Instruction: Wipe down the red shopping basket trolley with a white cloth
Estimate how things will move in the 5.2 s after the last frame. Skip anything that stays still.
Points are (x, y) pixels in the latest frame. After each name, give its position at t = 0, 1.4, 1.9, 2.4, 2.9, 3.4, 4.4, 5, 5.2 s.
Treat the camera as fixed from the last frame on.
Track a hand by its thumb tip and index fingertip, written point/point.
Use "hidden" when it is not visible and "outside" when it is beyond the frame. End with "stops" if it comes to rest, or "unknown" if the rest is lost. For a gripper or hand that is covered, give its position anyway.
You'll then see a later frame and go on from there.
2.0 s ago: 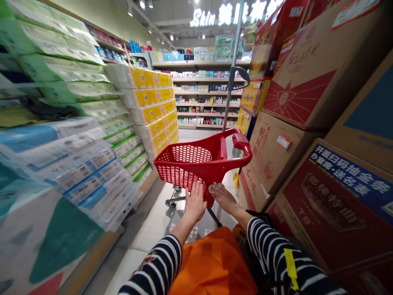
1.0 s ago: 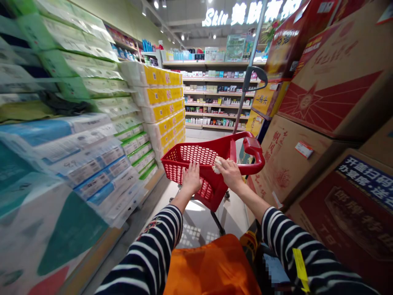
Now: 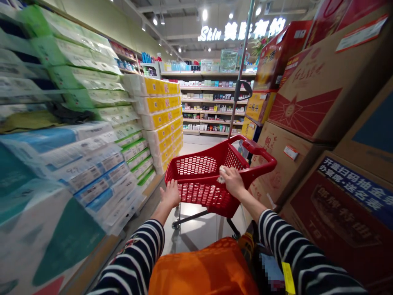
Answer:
white cloth: (222, 175) (181, 181) (184, 182) (200, 183) (209, 191) (219, 200) (231, 185) (214, 184) (211, 193)
left hand: (178, 195)/(178, 181) (172, 217)/(170, 199) (177, 207)/(175, 190) (190, 207)/(189, 190) (200, 208)/(201, 192) (211, 212)/(212, 197) (214, 203)/(215, 187) (203, 203)/(204, 187) (199, 206)/(201, 190)
right hand: (222, 177)/(218, 173) (183, 189)/(176, 184) (187, 191)/(180, 187) (202, 194)/(196, 190) (211, 199)/(205, 195) (219, 204)/(213, 198) (233, 194)/(227, 187) (214, 194)/(209, 187) (212, 201)/(205, 195)

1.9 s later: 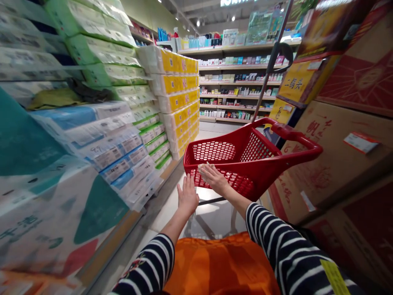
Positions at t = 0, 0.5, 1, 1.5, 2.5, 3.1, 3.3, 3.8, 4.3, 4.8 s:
white cloth: (203, 170) (221, 173) (230, 181) (240, 192) (257, 178) (236, 175) (231, 185) (216, 173) (201, 167) (190, 168)
left hand: (195, 195)/(193, 177) (209, 197)/(208, 178) (220, 199)/(221, 182) (232, 205)/(233, 189) (236, 196)/(238, 179) (223, 195)/(225, 177) (218, 196)/(221, 180) (209, 192)/(209, 176) (194, 189)/(194, 173) (188, 188)/(188, 173)
right hand: (206, 180)/(199, 174) (223, 185)/(215, 179) (232, 191)/(225, 186) (240, 196)/(233, 190) (259, 188)/(252, 179) (236, 185)/(230, 177) (233, 193)/(225, 186) (219, 185)/(211, 177) (204, 178)/(197, 172) (195, 180)/(189, 174)

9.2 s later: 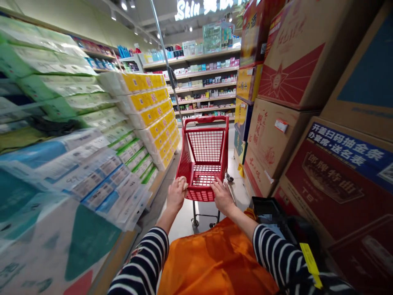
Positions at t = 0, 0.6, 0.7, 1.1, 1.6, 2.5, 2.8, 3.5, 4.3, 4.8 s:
white cloth: (184, 186) (191, 185) (202, 186) (196, 187) (197, 184) (184, 183) (198, 190) (186, 201) (188, 198) (196, 194)
left hand: (186, 188)/(187, 180) (192, 190)/(193, 180) (202, 190)/(204, 180) (200, 189)/(200, 182) (196, 189)/(199, 183) (184, 189)/(188, 182) (204, 192)/(210, 184) (186, 198)/(183, 190) (182, 219)/(181, 210) (191, 220)/(190, 205)
right hand: (218, 195)/(209, 185) (219, 193)/(213, 179) (219, 192)/(212, 178) (222, 192)/(214, 177) (223, 192)/(213, 180) (224, 193)/(215, 181) (225, 192)/(218, 179) (198, 204)/(193, 189) (188, 208)/(186, 206) (198, 206)/(191, 204)

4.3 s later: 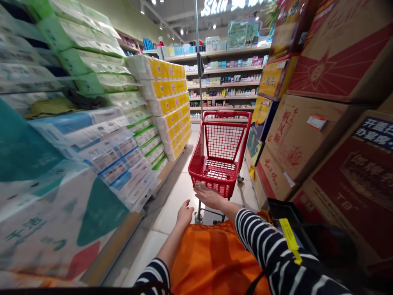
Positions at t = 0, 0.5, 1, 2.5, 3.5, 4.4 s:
white cloth: (200, 188) (209, 185) (219, 188) (217, 198) (201, 187) (210, 177)
left hand: (191, 208)/(190, 199) (201, 209)/(201, 195) (209, 211)/(210, 195) (199, 210)/(200, 195) (188, 207)/(190, 189) (196, 189)/(198, 173)
right hand: (198, 198)/(196, 196) (210, 197)/(202, 194) (222, 199)/(214, 196) (216, 207)/(209, 205) (199, 197)/(195, 194) (212, 184)/(206, 177)

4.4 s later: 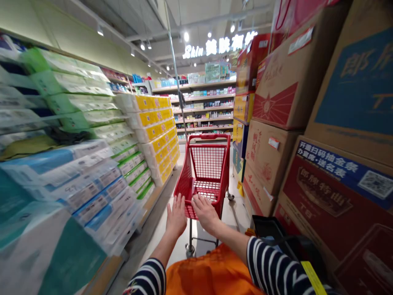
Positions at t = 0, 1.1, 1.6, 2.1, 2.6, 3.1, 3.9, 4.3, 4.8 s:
white cloth: (195, 200) hidden hidden hidden (225, 195) hidden hidden hidden (229, 183)
left hand: (181, 215)/(183, 198) (195, 220)/(200, 202) (192, 217)/(197, 200) (200, 212)/(204, 195) (205, 202)/(208, 189) (200, 196)/(203, 184) (196, 195)/(199, 182) (190, 192)/(193, 180) (183, 193)/(187, 178)
right hand: (197, 208)/(191, 201) (212, 203)/(207, 197) (206, 204)/(203, 197) (218, 199)/(214, 193) (227, 197)/(221, 193) (232, 197)/(226, 187) (230, 197)/(223, 188) (234, 187)/(228, 181) (234, 190)/(227, 180)

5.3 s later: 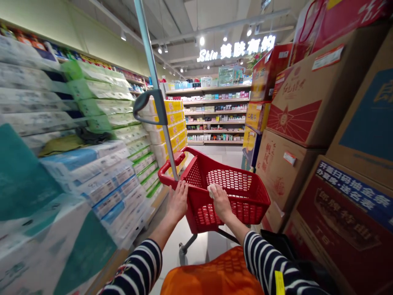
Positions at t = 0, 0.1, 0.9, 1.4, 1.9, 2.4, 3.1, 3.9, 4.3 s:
white cloth: (212, 190) (214, 191) (223, 193) (221, 192) (249, 195) (254, 190) (244, 191) (211, 187) (180, 153)
left hand: (186, 199)/(190, 184) (185, 199)/(189, 184) (192, 196)/(198, 185) (196, 198)/(198, 185) (200, 197)/(201, 184) (208, 190)/(208, 181) (206, 196)/(209, 183) (196, 198)/(198, 183) (181, 188)/(178, 173)
right hand: (217, 196)/(210, 187) (219, 196)/(213, 187) (225, 198)/(220, 191) (225, 198)/(219, 192) (251, 198)/(246, 192) (256, 193)/(252, 186) (245, 194)/(241, 188) (215, 192)/(210, 186) (186, 162)/(177, 155)

